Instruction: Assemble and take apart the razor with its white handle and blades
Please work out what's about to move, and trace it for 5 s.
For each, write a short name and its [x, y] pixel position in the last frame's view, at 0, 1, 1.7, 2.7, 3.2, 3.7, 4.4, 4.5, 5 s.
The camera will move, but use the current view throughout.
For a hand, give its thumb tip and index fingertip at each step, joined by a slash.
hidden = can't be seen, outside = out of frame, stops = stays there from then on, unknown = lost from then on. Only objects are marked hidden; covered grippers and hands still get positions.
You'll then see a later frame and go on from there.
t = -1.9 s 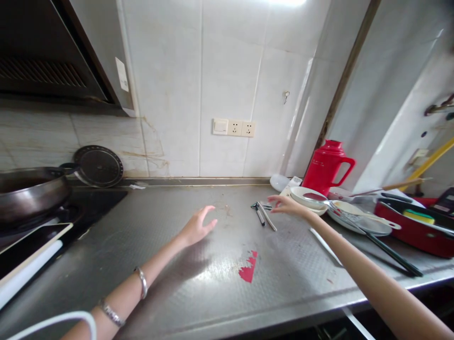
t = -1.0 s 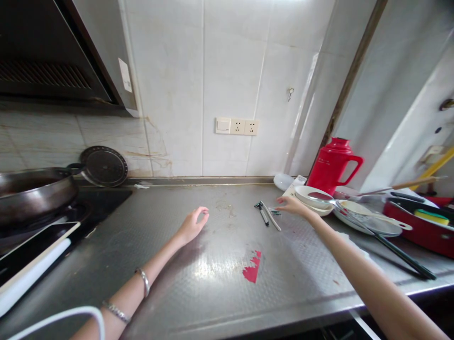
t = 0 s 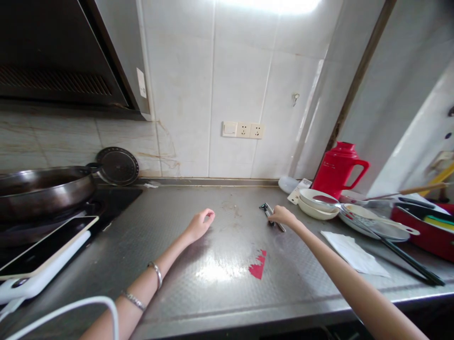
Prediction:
black and silver razor handle: [268, 214] [268, 214] [268, 214] [268, 214] [268, 214] [266, 210] [230, 207] [228, 208] [213, 219]
small dark razor blade head: [262, 207] [262, 207] [262, 207] [262, 207] [262, 206] [260, 204] [223, 199] [221, 201] [210, 204]
left hand: [214, 215]/[216, 217] [192, 213]/[191, 211] [191, 219]/[190, 214] [191, 219]/[189, 214] [191, 218]/[190, 213] [192, 214]/[194, 213] [232, 206]/[231, 215] [232, 206]/[230, 216] [214, 214]/[212, 220]
right hand: [271, 219]/[273, 219] [244, 217]/[243, 215] [245, 217]/[243, 217] [250, 214]/[248, 210] [272, 216]/[271, 218] [270, 216]/[268, 215] [236, 213]/[233, 215] [233, 214]/[231, 216] [240, 215]/[237, 217]

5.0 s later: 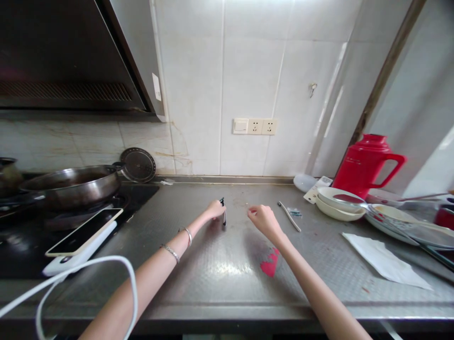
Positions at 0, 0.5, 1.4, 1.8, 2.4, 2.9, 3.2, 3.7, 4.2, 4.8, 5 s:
white toothbrush: [290, 217] [290, 217] [286, 212] [248, 212] [229, 213] [229, 218] stops
clear case of spare razor blades: [294, 212] [294, 212] [294, 212] [294, 212] [294, 212] [294, 212] [294, 212] [295, 211] [290, 210] [238, 212] [236, 212]
left hand: [225, 210]/[223, 215] [222, 212]/[221, 212] [223, 215]/[220, 218] [224, 214]/[221, 217] [221, 212]/[221, 217] [221, 212]/[221, 219] [219, 208]/[219, 215] stops
right hand: [251, 212]/[248, 213] [267, 213]/[264, 215] [286, 215]/[290, 221] [249, 215]/[252, 219] [228, 214]/[231, 216] [242, 207]/[243, 210] [284, 208]/[279, 204] [303, 216]/[292, 204] [295, 213]/[289, 205] [242, 216]/[239, 207] [239, 216]/[236, 207]

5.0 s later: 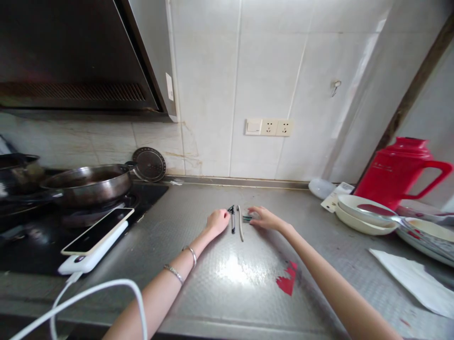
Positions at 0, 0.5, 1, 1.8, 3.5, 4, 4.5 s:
black and silver razor handle: [233, 220] [233, 220] [233, 220] [233, 220] [234, 219] [227, 213] [221, 213]
left hand: [227, 214]/[227, 220] [227, 215]/[228, 220] [211, 207]/[208, 204] [210, 210]/[209, 206] [235, 216]/[232, 216] [229, 204]/[231, 210] [226, 204]/[227, 210]
right hand: [251, 222]/[247, 212] [251, 223]/[247, 211] [270, 218]/[268, 213] [277, 218]/[276, 215] stops

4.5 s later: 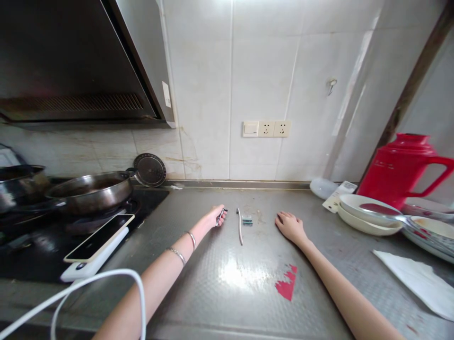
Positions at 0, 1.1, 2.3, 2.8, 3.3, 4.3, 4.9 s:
black and silver razor handle: [221, 216] [221, 216] [220, 216] [226, 219] [229, 210] stops
white toothbrush: [240, 227] [240, 227] [240, 227] [243, 218] [251, 197] [247, 206] [247, 205]
small dark razor blade head: [226, 210] [232, 221] stops
left hand: [225, 207]/[226, 213] [226, 205]/[226, 212] [222, 206]/[226, 210] [230, 208]/[232, 211] [235, 212]/[232, 210] [238, 214]/[235, 214] [238, 215]/[235, 214]
right hand: [277, 219]/[277, 216] [278, 219]/[276, 217] [246, 220]/[250, 225] [243, 220]/[245, 228] [258, 201]/[255, 202] [255, 207]/[253, 208] [257, 207]/[254, 208]

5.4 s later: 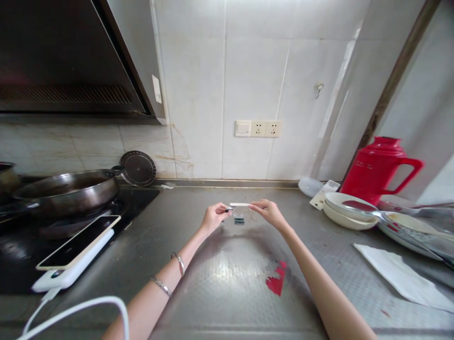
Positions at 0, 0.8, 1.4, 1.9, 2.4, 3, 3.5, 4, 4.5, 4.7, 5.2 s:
black and silver razor handle: [225, 211] [225, 210] [226, 210] [226, 210] [225, 212] [227, 210] [220, 206] [218, 204] [221, 203] stops
white toothbrush: [244, 205] [245, 205] [246, 205] [247, 205] [241, 208] [246, 206] [244, 196] [237, 203] [237, 206] [234, 212] [235, 214]
left hand: [232, 214]/[229, 213] [232, 214]/[228, 213] [233, 214]/[229, 213] [234, 215]/[230, 213] [234, 216]/[230, 214] [234, 215]/[230, 213] [225, 208]/[222, 208] [218, 203]/[223, 208] [221, 204]/[224, 209] [222, 205]/[226, 210] [225, 207]/[228, 211]
right hand: [250, 206]/[248, 207] [251, 207]/[249, 209] [251, 208]/[249, 210] [252, 207]/[249, 209] [248, 209]/[245, 209] [252, 207]/[250, 208] [247, 203]/[243, 200] [239, 211]/[238, 203] [238, 217]/[238, 206] [236, 222]/[236, 211] [237, 224]/[238, 213]

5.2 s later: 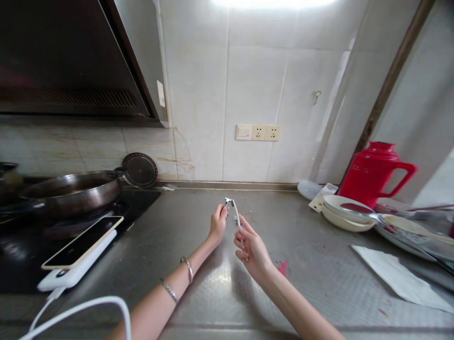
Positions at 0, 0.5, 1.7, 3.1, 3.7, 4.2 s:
white toothbrush: [237, 214] [241, 209] [236, 216] [239, 211] [266, 192] [256, 204]
left hand: [227, 208]/[229, 212] [229, 209]/[231, 212] [231, 209]/[232, 213] [232, 209]/[233, 214] [230, 207]/[231, 207] [236, 212]/[234, 214]
right hand: [239, 224]/[240, 213] [242, 221]/[242, 211] [238, 228]/[238, 218] [237, 225]/[240, 215] [265, 196]/[259, 202] [261, 203]/[265, 217]

